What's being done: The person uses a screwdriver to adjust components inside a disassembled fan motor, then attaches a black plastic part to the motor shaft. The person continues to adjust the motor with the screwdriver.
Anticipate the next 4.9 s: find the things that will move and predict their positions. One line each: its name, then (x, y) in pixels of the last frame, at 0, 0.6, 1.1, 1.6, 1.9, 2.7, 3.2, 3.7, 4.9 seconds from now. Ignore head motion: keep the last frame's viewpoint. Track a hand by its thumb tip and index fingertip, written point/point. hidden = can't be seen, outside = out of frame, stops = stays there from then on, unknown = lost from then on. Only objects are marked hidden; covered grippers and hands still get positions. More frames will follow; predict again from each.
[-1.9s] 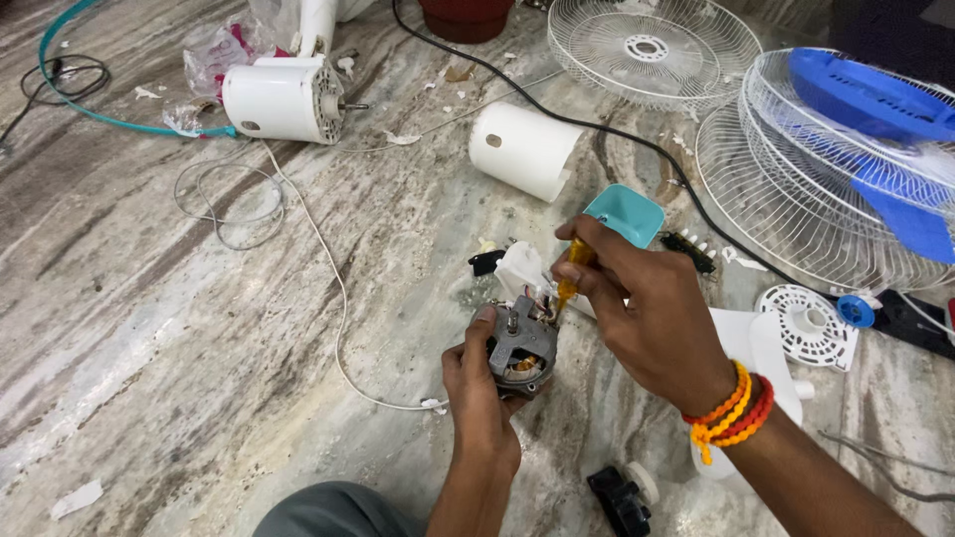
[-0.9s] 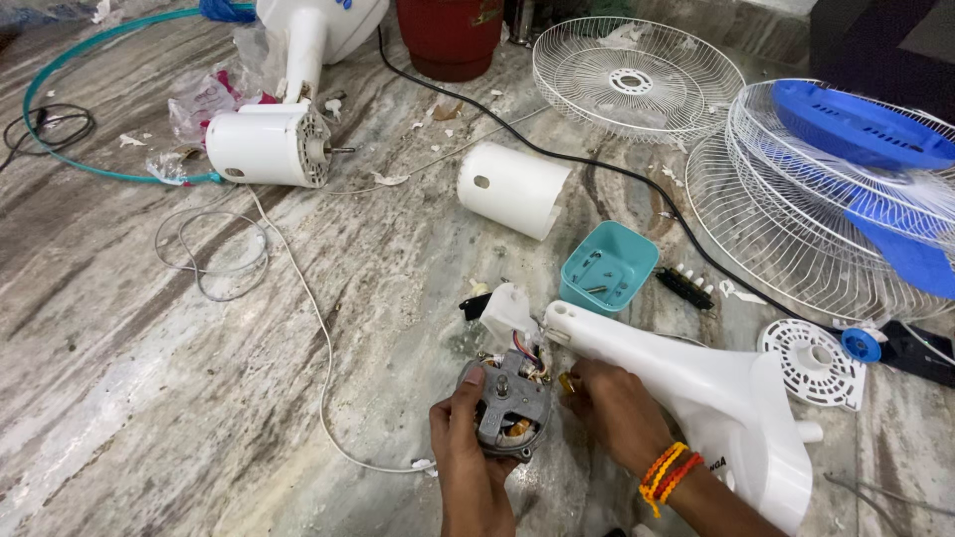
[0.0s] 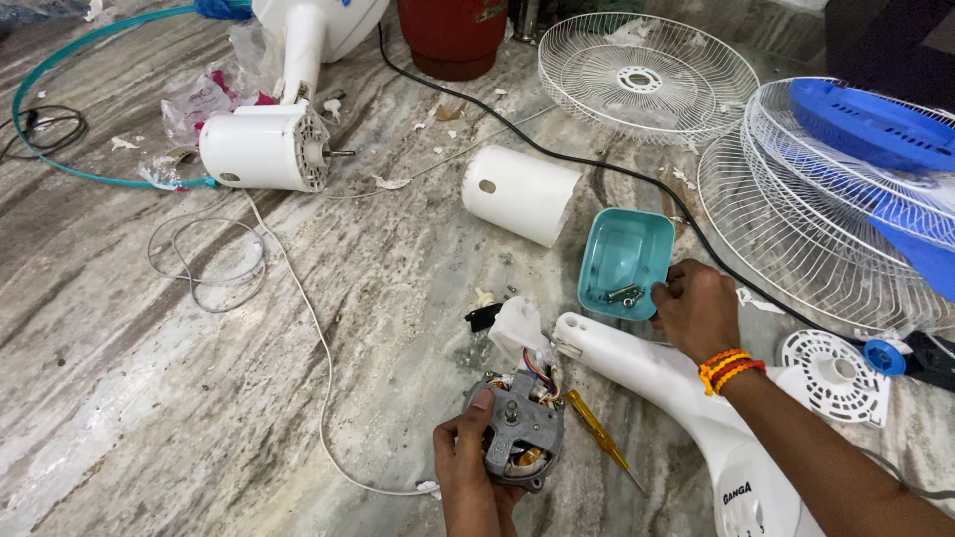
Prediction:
grey metal fan motor: (519, 433) (523, 431) (526, 437) (523, 433) (522, 428) (524, 417) (529, 416) (524, 414) (529, 401)
small metal screw: hidden hidden hidden (599, 284) (593, 336) (544, 460) (540, 464) hidden hidden
left hand: (476, 392)/(477, 415) (480, 387)/(481, 414) (476, 395)/(475, 419) (477, 391)/(476, 419) (481, 388)/(479, 411) (480, 383)/(482, 408) (484, 383)/(483, 409) (479, 381)/(483, 407) (490, 375)/(487, 390)
right hand: (655, 289)/(663, 288) (643, 283)/(644, 270) (625, 296)/(614, 301) (613, 282)/(618, 278) (608, 340)/(599, 310) (567, 478)/(555, 459) (556, 492)/(546, 471) outside/(565, 518) outside

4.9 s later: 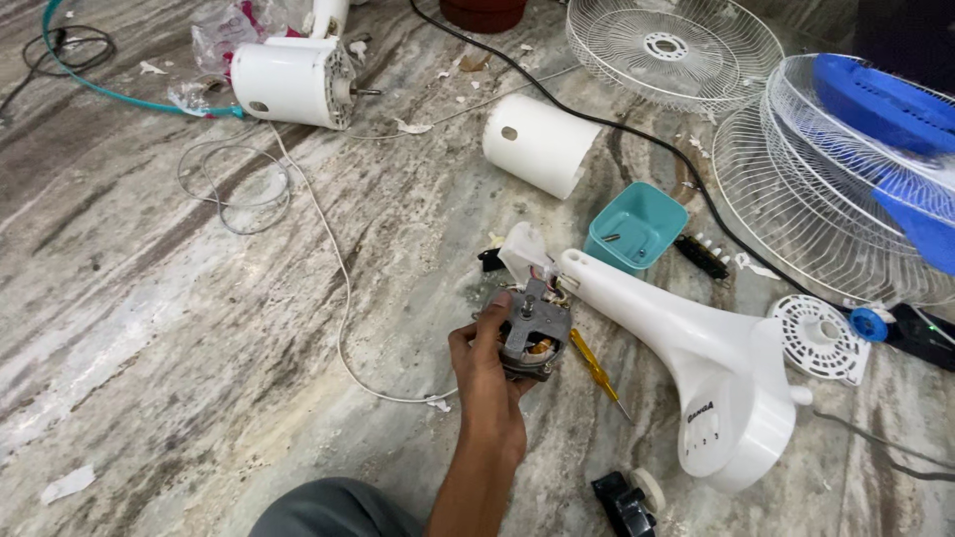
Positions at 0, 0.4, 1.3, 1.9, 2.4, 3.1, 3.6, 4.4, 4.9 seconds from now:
yellow screwdriver: (597, 371) (597, 371) (593, 333) (609, 308) (600, 313) (585, 322) (584, 331) (576, 335) (583, 326)
right hand: (575, 493)/(565, 461) (585, 478)/(575, 450) (605, 365)/(599, 340) (611, 329)/(645, 244) (604, 338)/(621, 260) (606, 332)/(596, 267) (606, 323)/(617, 277) (599, 306)/(614, 280) (613, 315)/(615, 279)

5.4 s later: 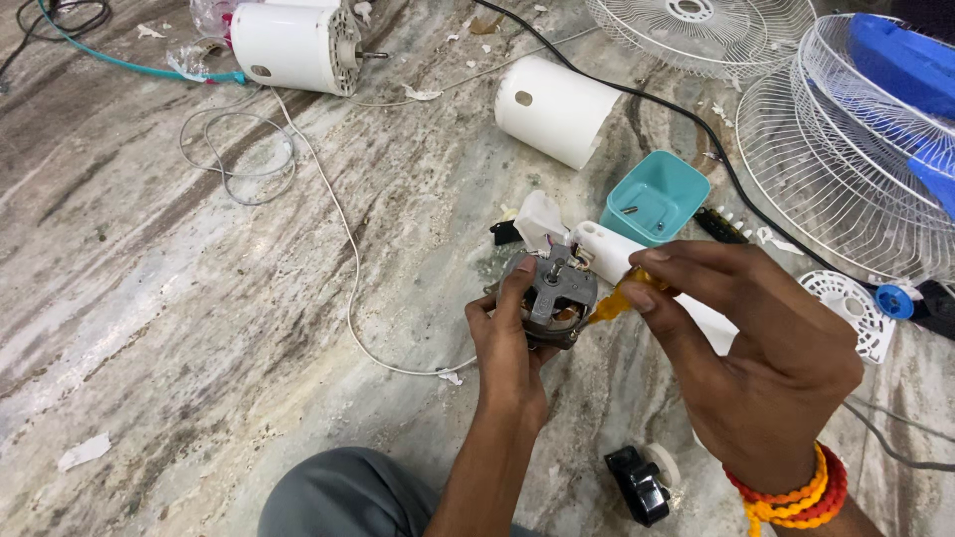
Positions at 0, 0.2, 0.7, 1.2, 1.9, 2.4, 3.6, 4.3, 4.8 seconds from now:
right hand: (639, 286)/(652, 255) (654, 291)/(658, 253) (645, 279)/(655, 251) (652, 289)/(655, 248) (632, 274)/(666, 256) (634, 299)/(642, 248) (652, 270)/(689, 263) (650, 290)/(676, 241) (658, 297)/(668, 238)

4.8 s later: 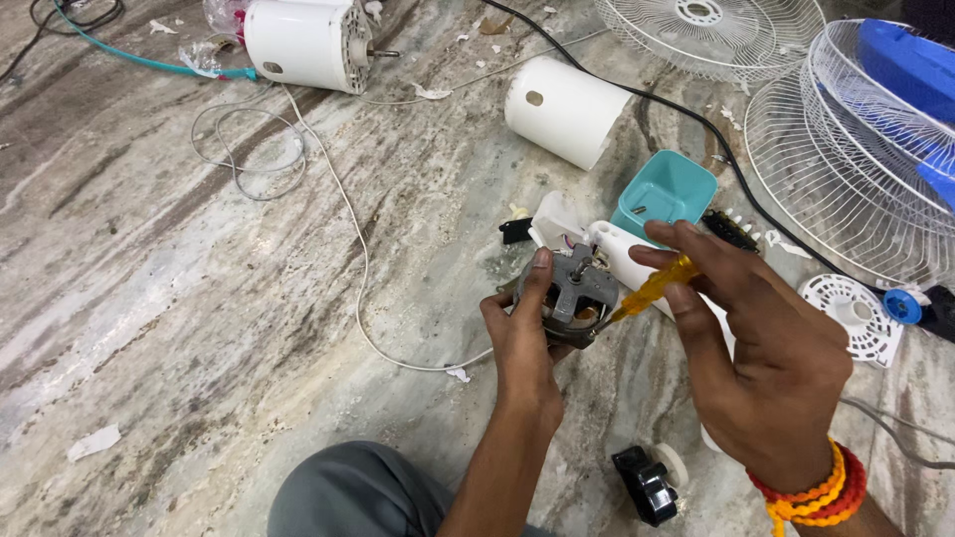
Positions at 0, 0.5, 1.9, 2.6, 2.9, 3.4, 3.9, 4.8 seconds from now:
right hand: (671, 295)/(682, 235) (669, 292)/(674, 232) (667, 295)/(710, 261) (671, 287)/(673, 229) (648, 290)/(696, 249) (673, 299)/(695, 223) (664, 291)/(688, 234) (643, 278)/(666, 216)

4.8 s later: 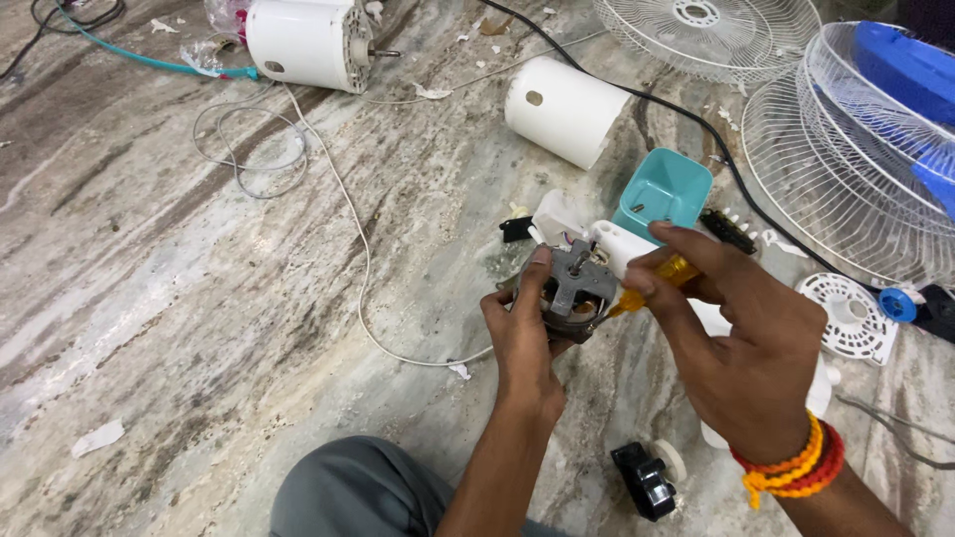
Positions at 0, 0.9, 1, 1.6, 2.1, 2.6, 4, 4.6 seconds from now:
right hand: (642, 272)/(665, 210) (630, 274)/(656, 204) (638, 282)/(642, 216) (650, 273)/(699, 247) (656, 274)/(667, 221) (649, 279)/(669, 217) (655, 273)/(673, 229) (662, 291)/(652, 231)

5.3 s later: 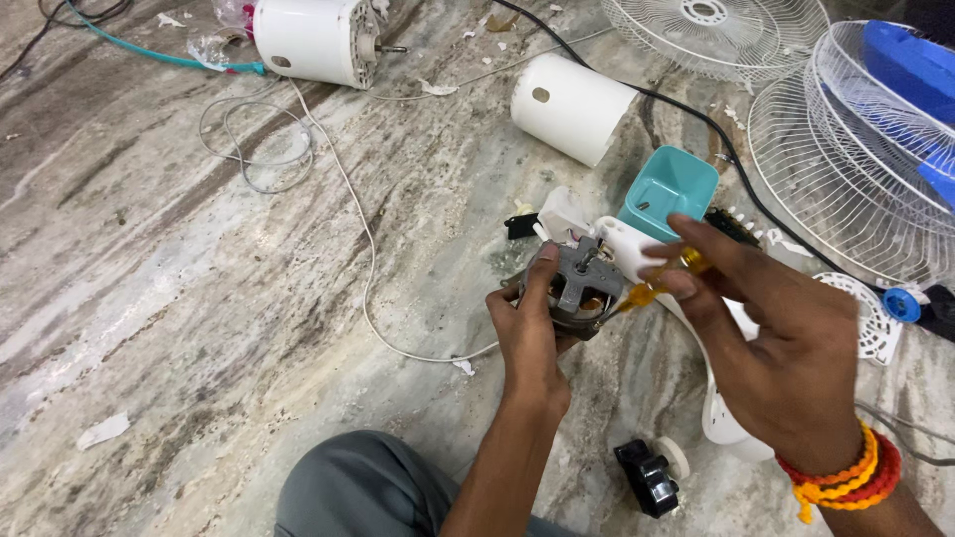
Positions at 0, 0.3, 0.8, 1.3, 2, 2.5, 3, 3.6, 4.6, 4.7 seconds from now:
right hand: (668, 283)/(676, 223) (650, 274)/(648, 217) (687, 282)/(689, 222) (663, 253)/(637, 227) (651, 258)/(689, 243) (680, 277)/(676, 217) (641, 263)/(664, 213) (673, 269)/(685, 217) (673, 276)/(685, 221) (674, 273)/(699, 224)

